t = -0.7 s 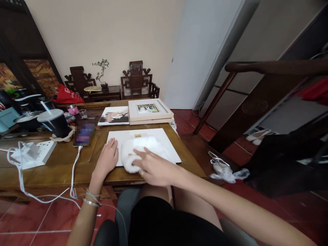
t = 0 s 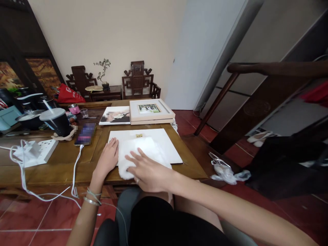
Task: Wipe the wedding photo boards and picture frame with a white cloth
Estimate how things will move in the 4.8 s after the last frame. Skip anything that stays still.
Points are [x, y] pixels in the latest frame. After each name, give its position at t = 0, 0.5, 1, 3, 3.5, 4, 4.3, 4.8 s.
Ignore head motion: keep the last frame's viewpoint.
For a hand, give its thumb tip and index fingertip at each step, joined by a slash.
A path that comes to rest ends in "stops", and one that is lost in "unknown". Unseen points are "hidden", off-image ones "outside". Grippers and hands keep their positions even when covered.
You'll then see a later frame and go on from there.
white cloth: [139, 154] [133, 133] [132, 155] hidden [166, 151] [151, 132] [157, 154] [142, 131]
left hand: [118, 148]/[120, 141] [115, 139]/[115, 134] unknown
right hand: [135, 176]/[129, 171] [124, 146]/[122, 141] [135, 175]/[128, 174] unknown

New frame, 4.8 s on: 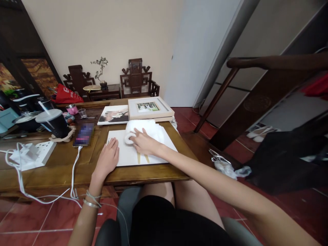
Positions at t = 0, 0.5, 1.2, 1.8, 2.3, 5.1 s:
white cloth: [141, 131] [144, 149] [140, 156] [131, 134] [137, 139] [155, 132]
left hand: [119, 148]/[120, 141] [118, 148]/[120, 141] [117, 149]/[119, 141] [111, 140]/[113, 134] [119, 147]/[120, 140] [118, 149]/[120, 142]
right hand: [136, 144]/[131, 141] [139, 166]/[132, 163] [138, 181]/[130, 174] [120, 151]/[116, 147] [138, 150]/[134, 151] [159, 143]/[153, 144]

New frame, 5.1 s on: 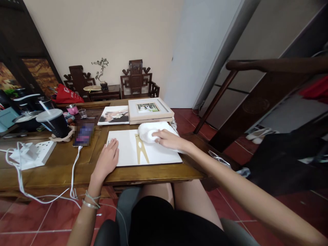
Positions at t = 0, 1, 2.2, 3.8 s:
white cloth: [155, 132] [150, 148] [134, 136] [159, 127]
right hand: [158, 143]/[153, 144] [149, 167]/[141, 166] [132, 148]/[128, 148] [156, 123]/[155, 125]

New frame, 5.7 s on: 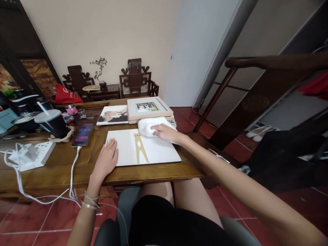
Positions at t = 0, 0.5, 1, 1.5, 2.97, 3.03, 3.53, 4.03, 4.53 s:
white cloth: [154, 127] [165, 146] [149, 141] [137, 132] [130, 152] [132, 147] [118, 129] [159, 126] [155, 132]
left hand: [118, 149]/[119, 142] [117, 149]/[119, 142] [117, 150]/[118, 142] [117, 150]/[118, 142] [114, 144]/[116, 138] [117, 146]/[119, 140] [118, 149]/[120, 143] stops
right hand: [156, 135]/[150, 137] [165, 154]/[159, 156] [145, 157]/[139, 155] [135, 142]/[130, 142] [137, 164]/[132, 169] [138, 154]/[136, 160] [112, 129]/[114, 129] [158, 122]/[155, 124] [157, 144]/[151, 146]

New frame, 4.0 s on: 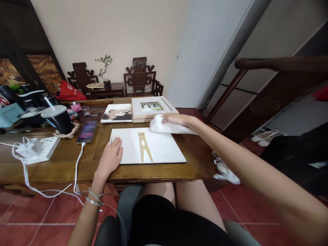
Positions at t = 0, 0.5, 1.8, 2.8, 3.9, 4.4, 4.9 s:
white cloth: [165, 125] [161, 131] [163, 141] [166, 138] [149, 129] [151, 157] [140, 131]
right hand: [163, 122]/[160, 123] [162, 143]/[156, 145] [168, 149]/[165, 152] [169, 138]/[163, 140] [142, 135]/[139, 137] [149, 175]/[144, 179] [130, 147]/[127, 143]

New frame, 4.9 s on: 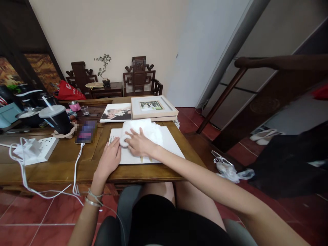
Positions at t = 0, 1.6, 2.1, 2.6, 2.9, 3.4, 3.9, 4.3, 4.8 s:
white cloth: [139, 131] hidden [145, 126] [158, 137] [169, 144] [158, 126] [175, 159] [157, 129] [153, 156]

